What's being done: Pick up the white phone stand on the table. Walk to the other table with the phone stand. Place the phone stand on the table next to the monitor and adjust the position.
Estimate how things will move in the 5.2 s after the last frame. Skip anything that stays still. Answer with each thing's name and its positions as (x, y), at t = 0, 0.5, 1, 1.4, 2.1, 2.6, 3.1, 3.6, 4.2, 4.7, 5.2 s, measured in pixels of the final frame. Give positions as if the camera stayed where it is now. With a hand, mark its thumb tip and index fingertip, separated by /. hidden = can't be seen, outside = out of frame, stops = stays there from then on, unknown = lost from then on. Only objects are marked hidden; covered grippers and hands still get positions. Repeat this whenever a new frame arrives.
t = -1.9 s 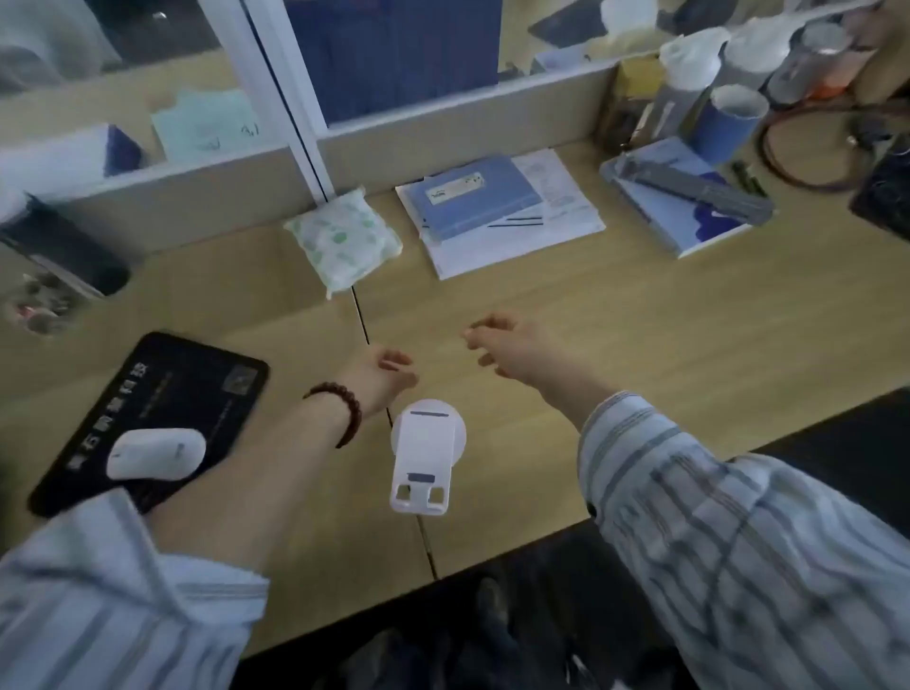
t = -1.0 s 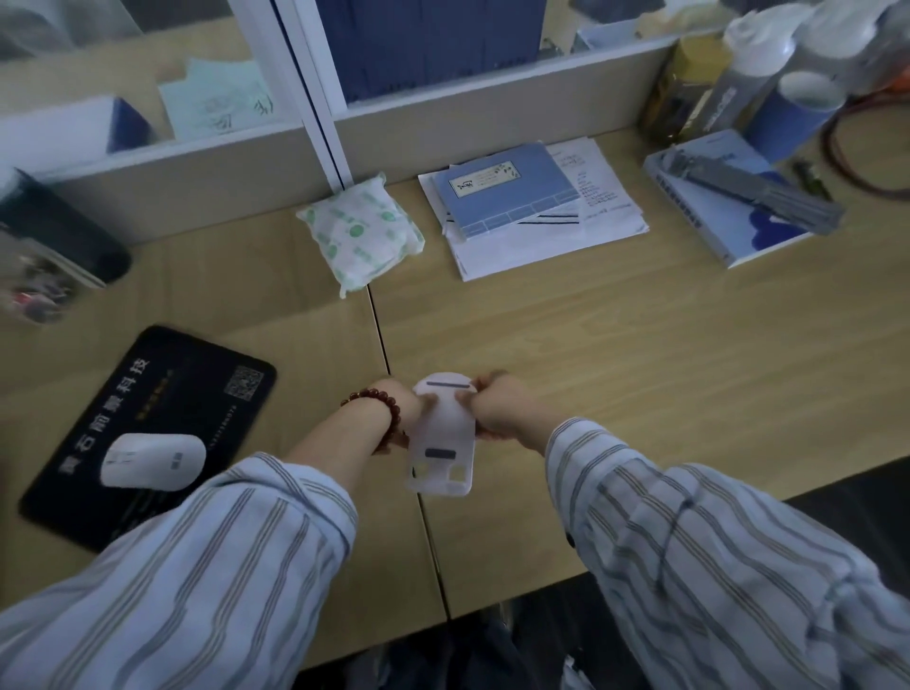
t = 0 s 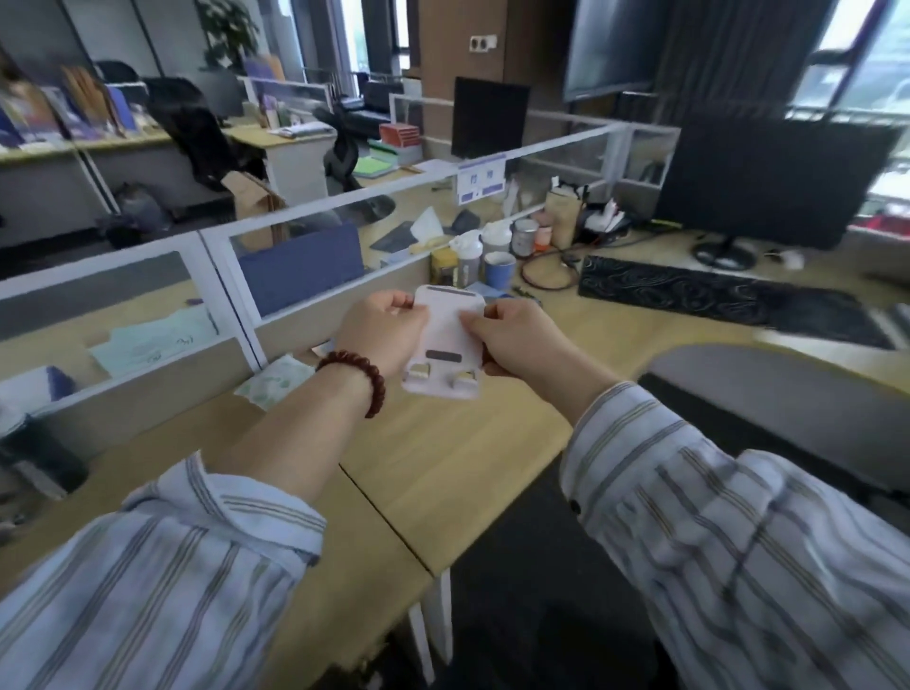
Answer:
white phone stand: (445, 341) outside hidden hidden hidden hidden hidden hidden hidden hidden hidden
left hand: (426, 301)/(426, 298) outside unknown
right hand: (464, 310)/(474, 336) outside unknown

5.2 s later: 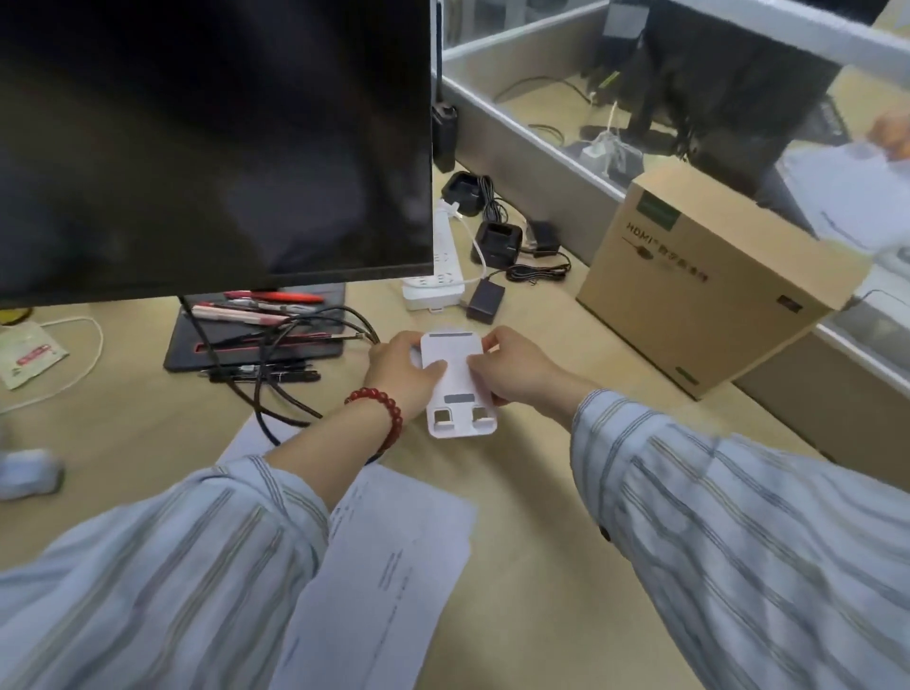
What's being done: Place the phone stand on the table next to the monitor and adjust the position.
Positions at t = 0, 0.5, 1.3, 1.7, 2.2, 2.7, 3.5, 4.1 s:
white phone stand: (456, 384) (455, 361) (462, 366) (462, 366) (463, 336) (466, 343) (465, 375) (461, 322)
left hand: (443, 359)/(429, 340) (444, 341)/(432, 325) (451, 360)/(412, 289) (448, 357)/(416, 289) (424, 351)/(429, 317) (428, 337)/(435, 330) (456, 351)/(449, 319) (431, 341)/(438, 347)
right hand: (474, 352)/(477, 352) (464, 337)/(471, 335) (465, 337)/(465, 330) (470, 337)/(467, 324) (477, 302)/(475, 284) (474, 323)/(466, 334) (471, 357)/(484, 385) (476, 305)/(479, 335)

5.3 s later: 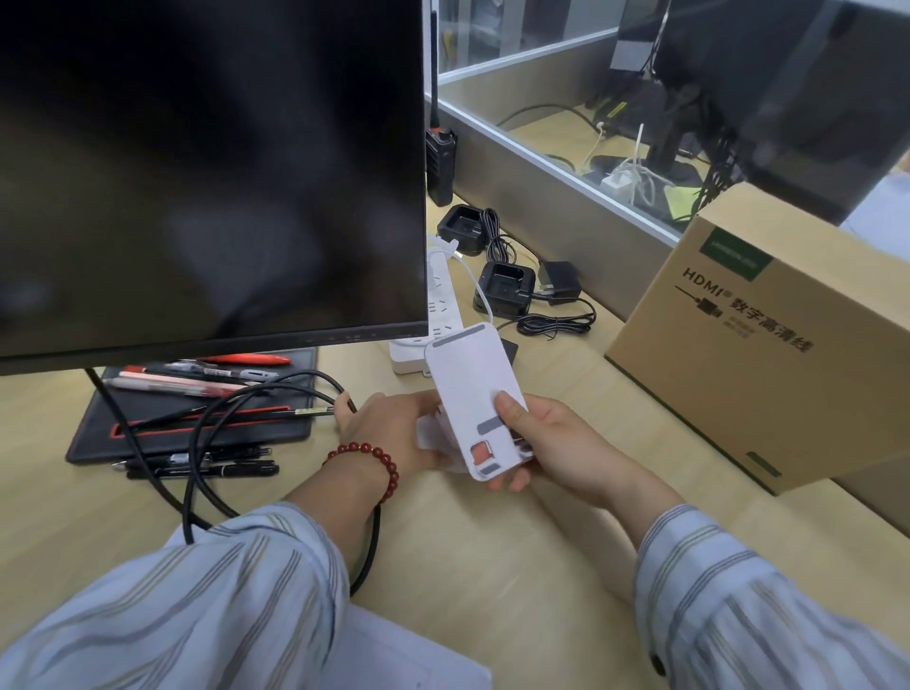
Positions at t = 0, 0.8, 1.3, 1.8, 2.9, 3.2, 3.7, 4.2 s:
white phone stand: (478, 400) (475, 408) (458, 405) (453, 447) (469, 420) (470, 417) (471, 449) (469, 454)
left hand: (461, 447)/(450, 412) (439, 431)/(441, 423) (387, 429)/(400, 402) (403, 422)/(412, 416) (429, 418)/(441, 407) (429, 420)/(442, 416) (450, 429)/(447, 401) (449, 434)/(446, 399)
right hand: (489, 392)/(468, 424) (493, 401)/(472, 420) (449, 451)/(435, 428) (450, 484)/(450, 487) (468, 417)/(469, 449) (470, 400)/(469, 447) (468, 435)/(467, 481) (472, 443)/(473, 479)

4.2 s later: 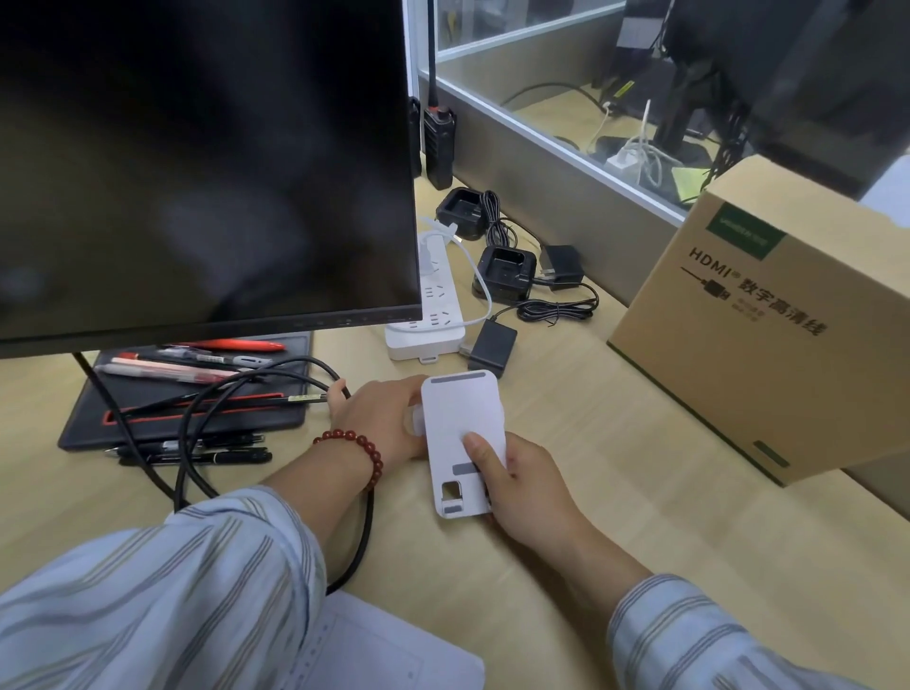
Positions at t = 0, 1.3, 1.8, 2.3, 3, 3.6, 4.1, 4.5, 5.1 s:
white phone stand: (465, 442) (456, 426) (458, 412) (460, 414) (461, 416) (463, 432) (460, 434) (459, 445) (466, 441)
left hand: (445, 422)/(442, 386) (432, 417)/(441, 390) (430, 419)/(440, 406) (430, 410)/(442, 401) (433, 427)/(443, 382) (430, 448)/(427, 369) (436, 436)/(448, 375) (430, 449)/(422, 455) (427, 429)/(432, 447)
right hand: (468, 431)/(469, 468) (452, 459)/(448, 426) (456, 441)/(450, 406) (468, 443)/(472, 406) (487, 442)/(490, 373) (481, 457)/(480, 394) (470, 443)/(461, 393) (473, 475)/(491, 406) (483, 440)/(470, 399)

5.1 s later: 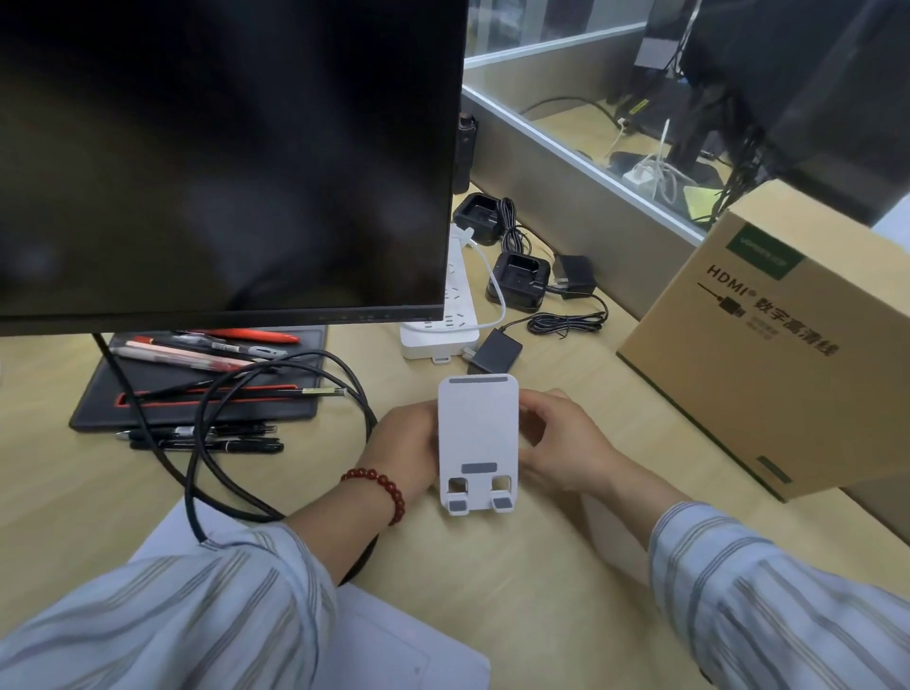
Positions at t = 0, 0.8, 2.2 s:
left hand: (440, 428)/(446, 446) (446, 419)/(446, 437) (476, 424)/(482, 430)

